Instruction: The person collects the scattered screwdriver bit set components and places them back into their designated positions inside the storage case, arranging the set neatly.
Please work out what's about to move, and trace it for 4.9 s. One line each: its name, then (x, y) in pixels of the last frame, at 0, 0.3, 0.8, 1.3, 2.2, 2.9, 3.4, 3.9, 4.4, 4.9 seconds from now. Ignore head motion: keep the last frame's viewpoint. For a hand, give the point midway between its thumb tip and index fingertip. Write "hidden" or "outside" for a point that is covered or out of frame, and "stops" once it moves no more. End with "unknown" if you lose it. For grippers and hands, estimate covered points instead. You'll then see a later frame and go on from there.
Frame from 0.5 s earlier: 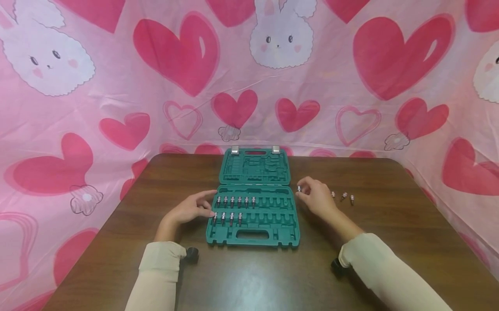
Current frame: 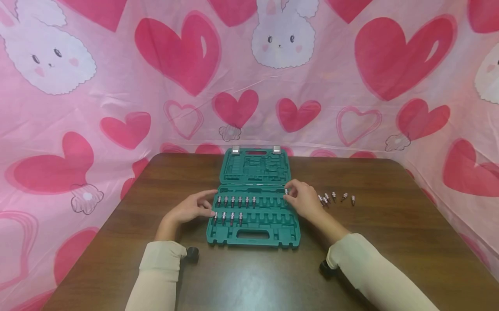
silver screwdriver bit socket: (286, 192) (279, 193) (270, 196) (268, 198) stops
right hand: (285, 194) (277, 196) (269, 198) (267, 200) (267, 198) (268, 198) (268, 197) (269, 197) (279, 190) (295, 189)

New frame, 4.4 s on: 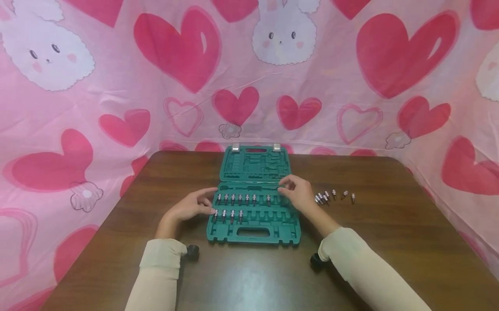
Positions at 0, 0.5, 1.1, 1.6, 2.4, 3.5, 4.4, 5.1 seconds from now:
silver screwdriver bit socket: (353, 198) (353, 198) (353, 198) hidden hidden (352, 195) (351, 195) (342, 189)
right hand: (279, 188) (295, 187) (315, 186) (327, 187) (343, 190) (352, 197) (352, 197) (345, 191)

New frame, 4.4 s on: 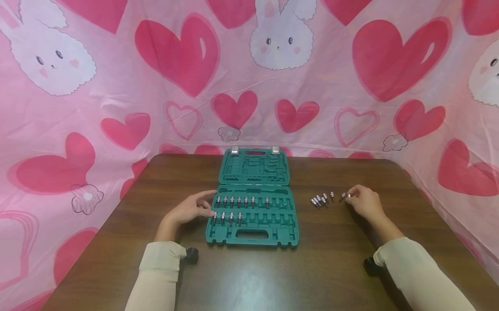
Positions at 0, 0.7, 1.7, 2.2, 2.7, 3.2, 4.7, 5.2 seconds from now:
silver screwdriver bit socket: (349, 196) (339, 191) (320, 189) (312, 189) (303, 190) (296, 190) (267, 193) (265, 192)
right hand: (350, 199) (343, 192) (322, 192) (312, 191) (304, 190) (296, 191) (266, 195) (264, 194)

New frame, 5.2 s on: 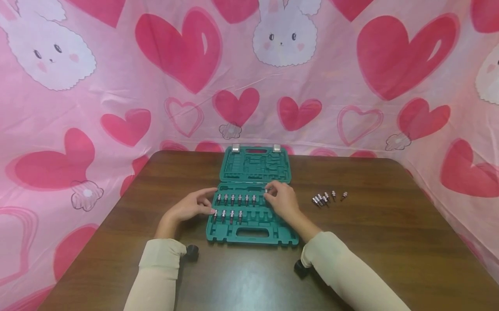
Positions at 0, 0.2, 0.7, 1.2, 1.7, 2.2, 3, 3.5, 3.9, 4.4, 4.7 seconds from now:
silver screwdriver bit socket: (266, 191) (264, 191) (261, 196) (261, 198) stops
right hand: (265, 193) (263, 193) (260, 197) (260, 198) (261, 196) (264, 196) (283, 194) (297, 195) (305, 196) (318, 196) (323, 197)

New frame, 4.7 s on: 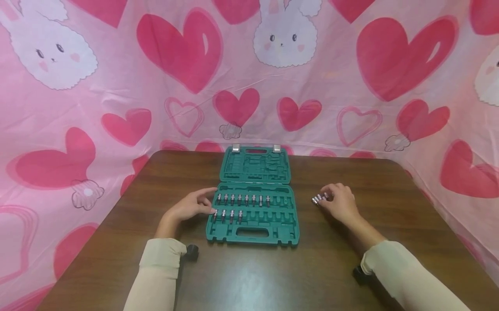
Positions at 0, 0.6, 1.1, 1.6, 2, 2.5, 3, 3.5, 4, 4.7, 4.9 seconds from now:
right hand: (322, 198) (328, 199) (333, 200) (335, 202) (340, 201) (344, 201) stops

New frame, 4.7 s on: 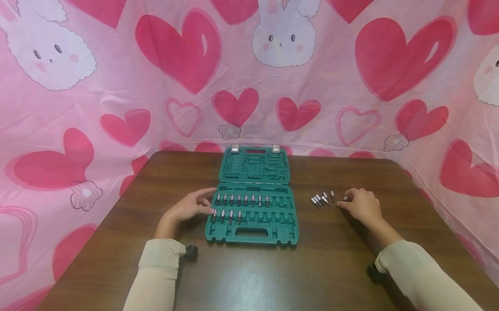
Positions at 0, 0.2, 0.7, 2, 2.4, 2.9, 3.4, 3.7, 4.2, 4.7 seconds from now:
silver screwdriver bit socket: (345, 198) (345, 197) (343, 197) (327, 191) (315, 190) (302, 191) (288, 193) (282, 196) (269, 198) (258, 203)
right hand: (344, 200) (344, 201) (345, 201) (328, 193) (316, 191) (302, 192) (287, 195) (281, 197) (268, 201) (256, 206)

